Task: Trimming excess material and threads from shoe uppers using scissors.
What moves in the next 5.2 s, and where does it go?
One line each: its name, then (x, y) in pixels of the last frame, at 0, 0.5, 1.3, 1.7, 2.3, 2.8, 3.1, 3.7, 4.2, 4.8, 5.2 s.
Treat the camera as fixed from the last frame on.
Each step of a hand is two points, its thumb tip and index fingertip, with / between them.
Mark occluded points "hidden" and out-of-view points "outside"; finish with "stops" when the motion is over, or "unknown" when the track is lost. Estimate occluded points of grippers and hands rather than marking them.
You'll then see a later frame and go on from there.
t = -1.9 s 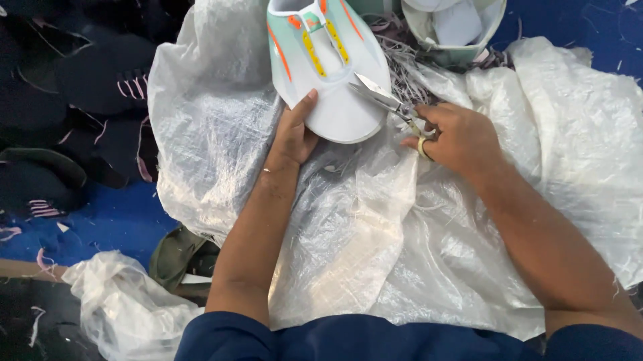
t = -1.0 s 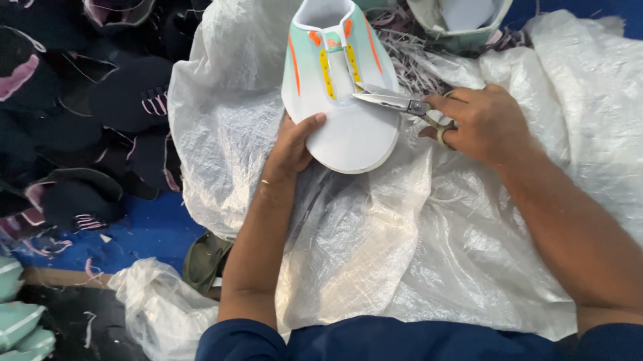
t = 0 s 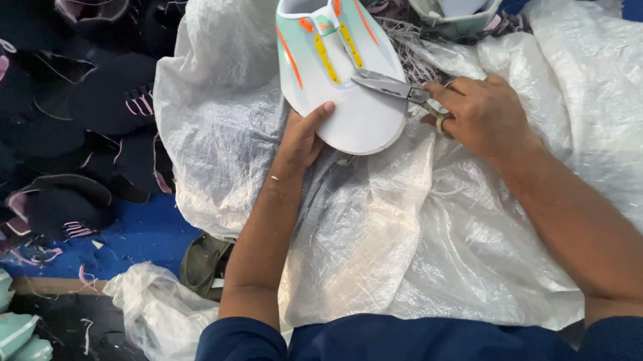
white and mint shoe upper with orange and yellow trim: (342, 70) (338, 66) (334, 62) (333, 64) (333, 64) (334, 64) (332, 62) (344, 79) (341, 74) (352, 80) (428, 75)
metal scissors with yellowish handles: (416, 95) (417, 103) (417, 97) (418, 97) (416, 96) (417, 94) (442, 75) (412, 104) (431, 84) (463, 64) (570, 57)
left hand: (330, 106)/(330, 80) (327, 101)/(324, 74) (333, 103)/(325, 76) (334, 103)/(325, 74) (332, 103)/(326, 78) (336, 105)/(330, 78) (331, 102)/(323, 75) (330, 108)/(326, 79) (328, 103)/(327, 81) (330, 112)/(339, 93) (378, 109)/(370, 81)
right hand: (432, 122)/(428, 90) (419, 141)/(434, 97) (421, 129)/(432, 93) (417, 132)/(431, 94) (416, 133)/(429, 93) (426, 122)/(433, 91) (431, 112)/(449, 84) (420, 132)/(426, 99) (420, 122)/(439, 94) (430, 107)/(446, 81) (506, 87)/(535, 68)

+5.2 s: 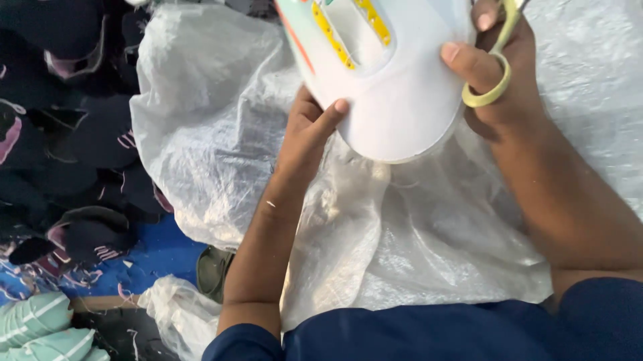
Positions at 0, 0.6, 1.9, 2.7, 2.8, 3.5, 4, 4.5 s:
white and mint shoe upper with orange and yellow trim: (380, 62) (396, 69) (390, 113) (308, 56) (266, 52) (251, 56) (248, 57) (245, 59)
metal scissors with yellowish handles: (510, 15) (519, 4) (480, 38) (373, 121) (382, 86) (357, 98) (369, 85) (367, 94)
left hand: (342, 104)/(335, 76) (347, 70)/(348, 74) (349, 117)/(346, 115) (291, 103)/(296, 86) (269, 98)/(265, 78) (280, 97)/(271, 79) (274, 97)/(266, 76) (274, 102)/(262, 79)
right hand: (450, 60)/(480, 33) (441, 71)/(481, 43) (428, 74)/(452, 51) (366, 179)/(360, 136) (374, 149)/(375, 104) (385, 134)/(361, 88) (375, 137)/(370, 88) (382, 142)/(369, 88)

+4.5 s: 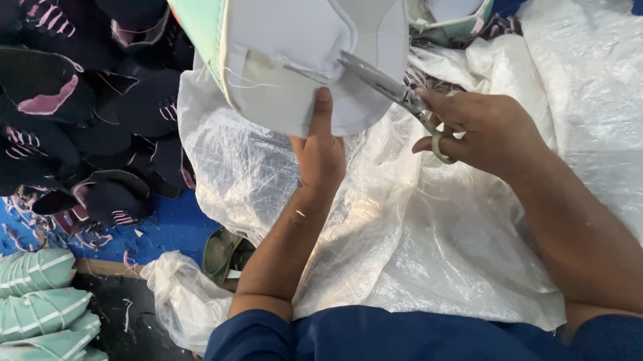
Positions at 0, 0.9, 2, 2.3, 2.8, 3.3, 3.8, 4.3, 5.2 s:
white and mint shoe upper with orange and yellow trim: (303, 50) (328, 55) (322, 51) (314, 49) (316, 49) (262, 56) (383, 58) (373, 105) (349, 139)
metal scissors with yellowish handles: (414, 102) (428, 90) (427, 92) (430, 93) (499, 61) (483, 89) (523, 45) (520, 32) (480, 46)
left hand: (324, 95)/(314, 73) (347, 103)/(337, 85) (358, 111)/(349, 97) (351, 109)/(339, 89) (340, 104)/(323, 79) (273, 91)/(268, 60) (350, 106)/(354, 82) (312, 60)/(269, 19) (328, 88)/(327, 75)
right hand: (420, 151)/(417, 97) (437, 123)/(439, 78) (424, 133)/(433, 78) (425, 135)/(433, 79) (449, 104)/(487, 62) (456, 116)/(462, 82) (464, 82)/(497, 59) (467, 94)/(492, 58) (469, 88)/(473, 50)

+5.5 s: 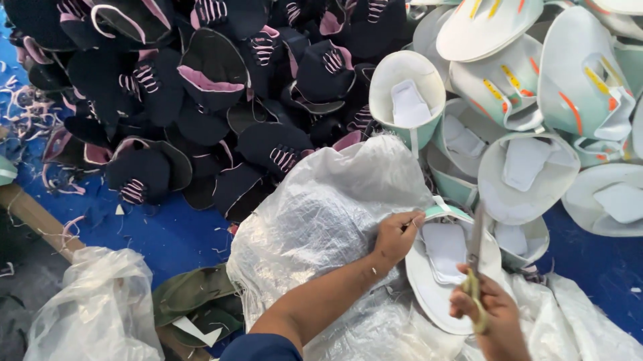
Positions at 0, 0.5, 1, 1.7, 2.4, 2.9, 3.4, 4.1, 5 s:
white and mint shoe upper with orange and yellow trim: (452, 266) (452, 268) (456, 252) (456, 252) (444, 240) (543, 265) (611, 274) outside (567, 259)
metal scissors with yellowish handles: (472, 273) (433, 273) (433, 256) (416, 250) (562, 245) (596, 287) (606, 303) (540, 280) (558, 280)
left hand: (423, 219)/(423, 215) (410, 214)/(413, 211) (403, 212)/(410, 208) (381, 181)/(390, 184) (399, 211)/(395, 189) (467, 219)/(476, 187) (454, 227)/(474, 224) (451, 209)/(472, 188) (450, 279)/(480, 252)
right hand: (459, 295)/(460, 271) (461, 289)/(418, 283) (446, 274)/(422, 266) (448, 257)/(404, 266) (520, 264)/(536, 262) (539, 287)/(558, 288) (550, 290)/(576, 291) (502, 283)/(528, 274) (495, 268)/(547, 270)

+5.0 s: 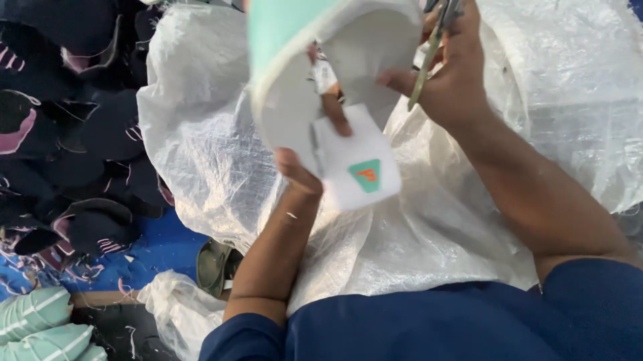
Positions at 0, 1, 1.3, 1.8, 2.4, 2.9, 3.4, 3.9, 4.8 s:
white and mint shoe upper with orange and yellow trim: (334, 80) (343, 89) (337, 89) (377, 91) (344, 91) (419, 95) (305, 160) (272, 151) (251, 159)
metal scissors with yellowish handles: (443, 20) (466, 24) (471, 23) (494, 17) (496, 10) (434, 43) (384, 69) (363, 85) (365, 90)
left hand: (316, 169)/(338, 89) (266, 154)/(314, 95) (275, 150)/(338, 94) (350, 201)/(383, 107) (287, 139)/(339, 127) (280, 81)/(239, 65) (284, 94)/(255, 79) (249, 103)/(227, 71) (254, 111)/(249, 75)
right hand: (377, 76)/(421, 24) (405, 73)/(426, 47) (409, 73)/(436, 51) (430, 45)/(460, 34) (429, 42)/(463, 21) (424, 37)/(423, 22) (369, 113)/(368, 69) (368, 123)/(372, 76) (368, 129)/(367, 98)

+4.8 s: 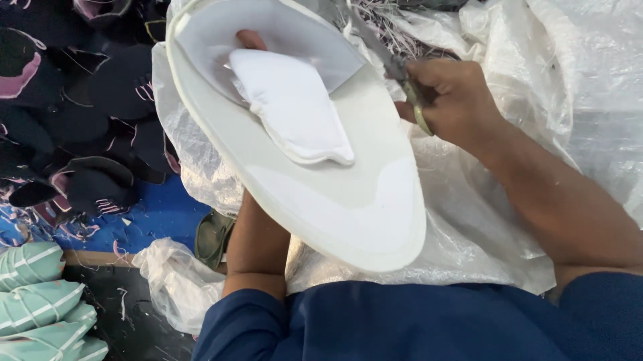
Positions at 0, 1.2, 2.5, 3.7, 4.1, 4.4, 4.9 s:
white and mint shoe upper with orange and yellow trim: (299, 130) (213, 95) (244, 35) hidden outside stops
metal scissors with yellowish handles: (396, 70) (403, 62) (412, 48) outside outside outside outside
left hand: (277, 80)/(274, 38) (306, 77)/(322, 71) (371, 124)/(376, 111) outside outside (365, 253)/(402, 204) outside/(540, 289)
right hand: (394, 113)/(398, 79) (388, 128)/(406, 62) (394, 101)/(402, 72) outside outside outside outside

